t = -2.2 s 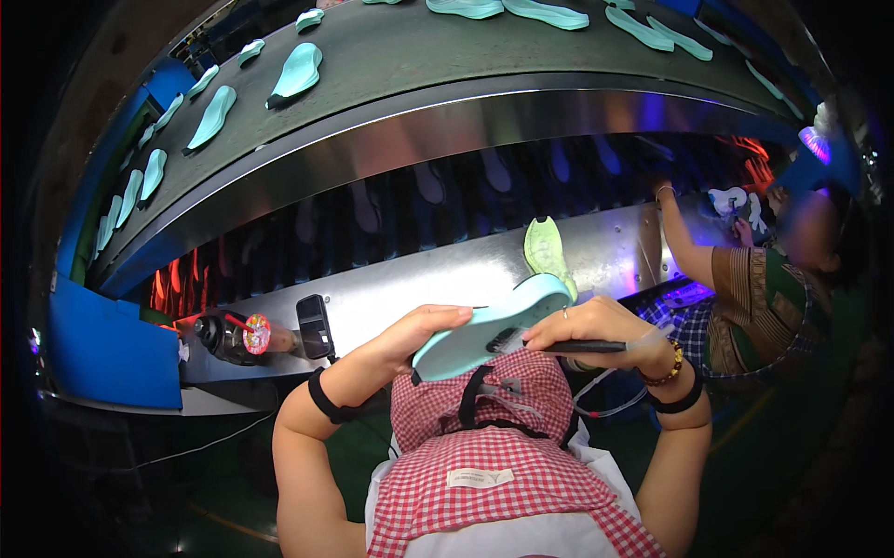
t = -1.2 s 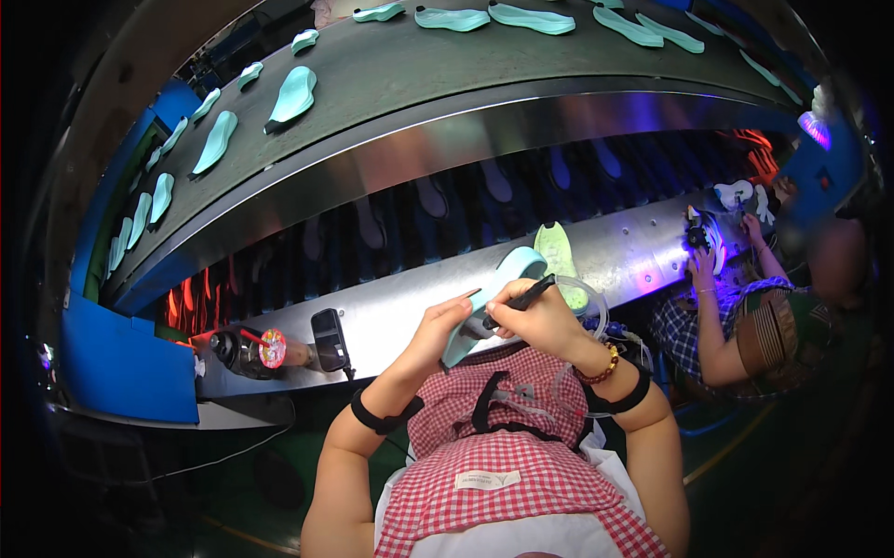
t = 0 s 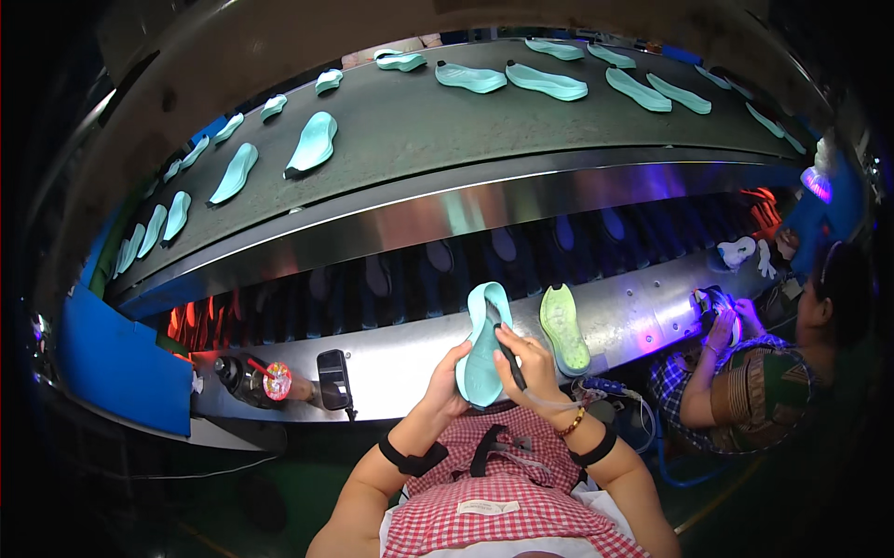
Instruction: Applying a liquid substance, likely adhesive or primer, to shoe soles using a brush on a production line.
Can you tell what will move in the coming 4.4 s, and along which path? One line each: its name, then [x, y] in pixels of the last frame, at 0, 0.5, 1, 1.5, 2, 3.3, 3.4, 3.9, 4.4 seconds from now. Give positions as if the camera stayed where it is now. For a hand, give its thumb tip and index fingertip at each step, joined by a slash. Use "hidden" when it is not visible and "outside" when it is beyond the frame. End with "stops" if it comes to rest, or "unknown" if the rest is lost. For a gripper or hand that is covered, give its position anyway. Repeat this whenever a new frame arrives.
black-handled glue brush: [508, 354] [588, 354] [579, 353] [567, 358] [558, 361] [584, 363] [560, 366] [533, 342] [538, 393]
mint-blue shoe sole: [485, 345] [456, 265] [380, 123] [356, 135] stops
mint-blue shoe sole: [471, 78] [471, 78] [471, 78] [471, 78] [553, 83] [492, 364] [499, 363] [499, 375] [478, 356]
left hand: [463, 341]/[486, 339] [416, 282]/[457, 257] [393, 91]/[387, 101] [503, 99]/[482, 65] [525, 106]/[531, 90] [462, 347]/[507, 347] [451, 343]/[509, 340] [454, 348]/[509, 342] [433, 333]/[486, 328]
right hand: [500, 358]/[501, 335] [628, 360]/[598, 347] [610, 359]/[590, 349] [586, 359]/[570, 350] [575, 364]/[557, 359] [588, 370]/[587, 356] [562, 371]/[560, 355] [527, 346]/[523, 333] [527, 398]/[522, 384]

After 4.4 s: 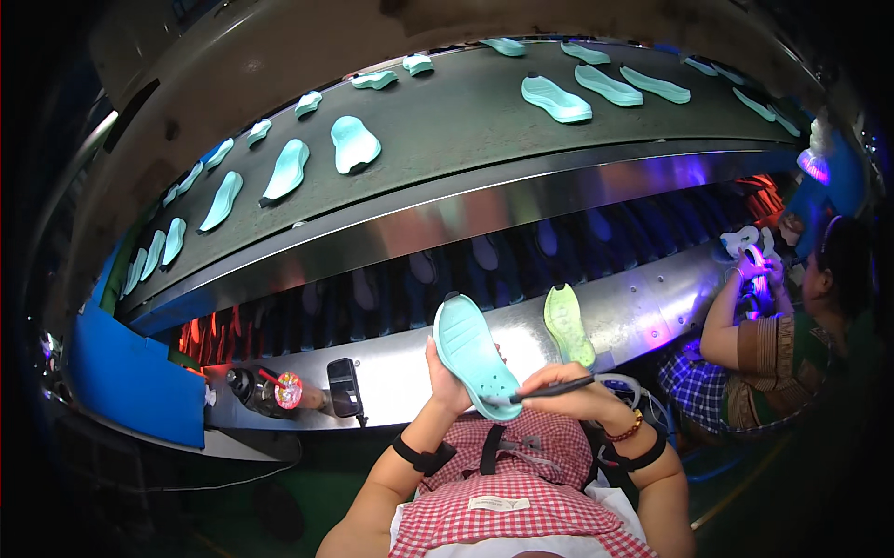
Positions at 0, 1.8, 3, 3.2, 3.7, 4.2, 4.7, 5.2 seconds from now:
black-handled glue brush: [539, 392] [546, 383] [562, 404] [563, 377] [573, 413] [530, 400] [550, 402] [561, 410]
mint-blue shoe sole: [475, 357] [443, 334] [510, 368] [505, 354] [476, 354] [482, 352] [471, 345] [479, 328]
left hand: [430, 338]/[484, 330] [379, 333]/[446, 305] [464, 361]/[493, 364] [447, 356]/[483, 359] [410, 320]/[466, 328] [431, 338]/[489, 327] [410, 328]/[475, 306] [423, 311]/[478, 290]
right hand: [528, 397]/[522, 384] [539, 401]/[530, 386] [560, 413]/[547, 404] [560, 392]/[549, 379] [562, 422]/[555, 407] [523, 401]/[516, 388] [524, 412]/[514, 396] [550, 418]/[537, 404]

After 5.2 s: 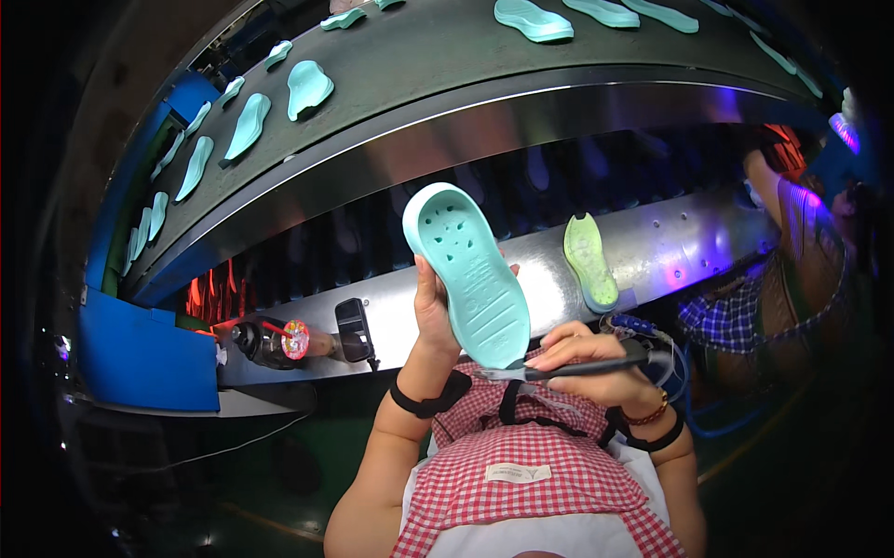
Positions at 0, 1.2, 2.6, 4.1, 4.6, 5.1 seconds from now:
black-handled glue brush: [566, 370] [570, 354] [574, 322] [643, 298] [643, 291] [631, 266]
mint-blue shoe sole: [468, 276] [522, 237] [548, 280] [435, 47] stops
mint-blue shoe sole: [532, 20] [532, 20] [532, 20] [514, 25] [553, 76] [542, 286]
left hand: [407, 256]/[471, 227] [468, 245]/[514, 237] [508, 290]/[531, 275] [496, 38]/[486, 38] [540, 90]/[525, 83] [508, 285]/[548, 280]
right hand: [553, 377]/[540, 361] [553, 370]/[538, 354] [565, 326]/[554, 313] [630, 301]/[622, 290] [639, 295]/[639, 282] [629, 270]/[628, 259]

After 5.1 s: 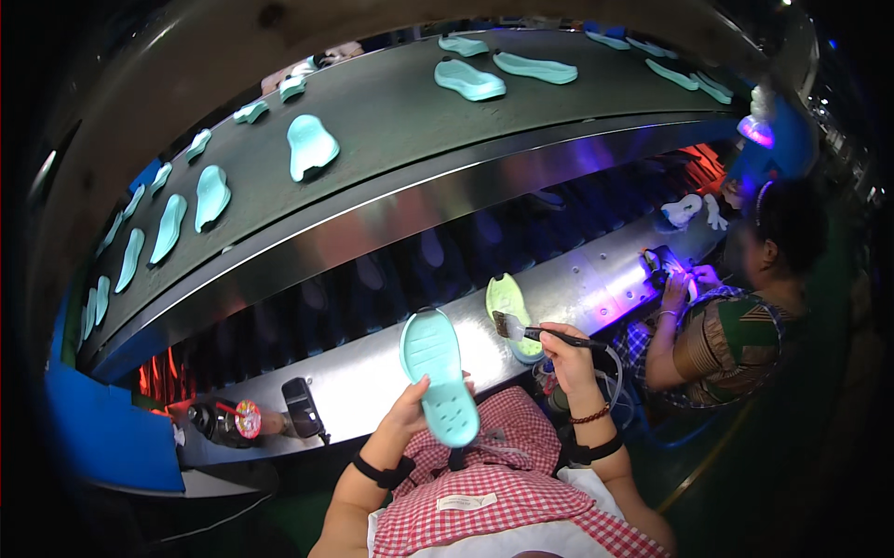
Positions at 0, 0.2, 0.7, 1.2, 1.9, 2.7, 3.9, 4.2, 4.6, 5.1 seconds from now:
black-handled glue brush: [545, 333] [502, 354] [468, 400] [490, 388] [493, 406] [483, 370] [491, 389] [519, 395] [530, 420] [535, 425]
mint-blue shoe sole: [439, 377] [443, 374] [418, 372] [436, 383] [389, 363] [413, 358] [447, 330] [489, 328] [494, 364] [470, 381]
left hand: [413, 373]/[459, 360] [397, 362]/[452, 348] [378, 366]/[425, 346] [386, 363]/[437, 345] [323, 372]/[384, 329] [340, 347]/[389, 311] [398, 351]/[434, 334] [441, 341]/[466, 329] [454, 362]/[474, 359] [422, 384]/[445, 371]
right hand: [543, 339]/[541, 327] [501, 356]/[496, 344] [461, 406]/[451, 393] [473, 398]/[460, 386] [486, 410]/[475, 396] [469, 391]/[456, 377] [481, 400]/[469, 390] [509, 407]/[499, 395] [523, 430]/[507, 423] [535, 428]/[519, 423]

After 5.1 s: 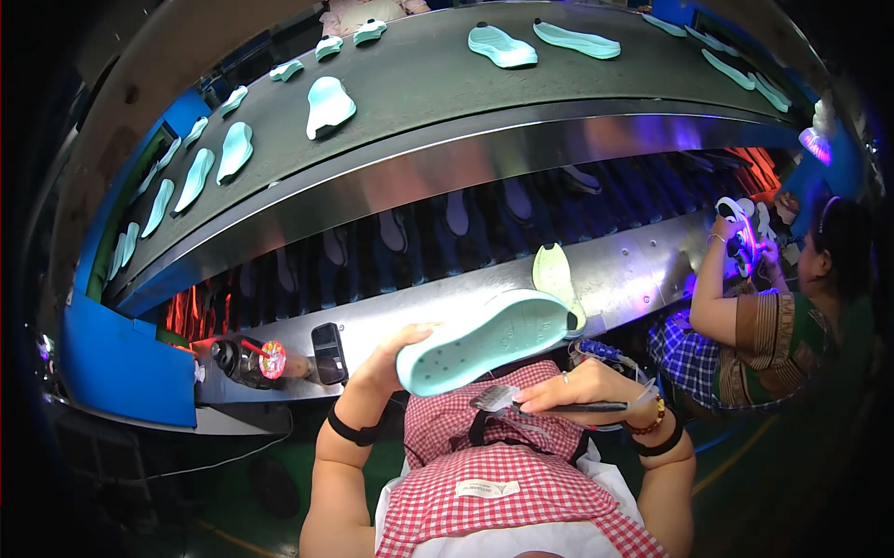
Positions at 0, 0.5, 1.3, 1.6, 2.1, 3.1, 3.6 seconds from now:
black-handled glue brush: [550, 405] [550, 370] [523, 402] [551, 380] [537, 349] [559, 370] [573, 374]
mint-blue shoe sole: [485, 340] [440, 336] [450, 325] [441, 314] [475, 274] [525, 287] [527, 331]
left hand: [433, 340]/[461, 331] [399, 309]/[461, 300] [389, 304]/[463, 282] [374, 302]/[455, 280] [409, 301]/[473, 269] [469, 287]/[511, 283] [498, 321]/[515, 321]
right hand: [550, 408]/[533, 399] [540, 386]/[534, 368] [506, 406]/[496, 389] [531, 396]/[520, 381] [535, 361]/[523, 344] [549, 389]/[536, 379] [575, 375]/[556, 376]

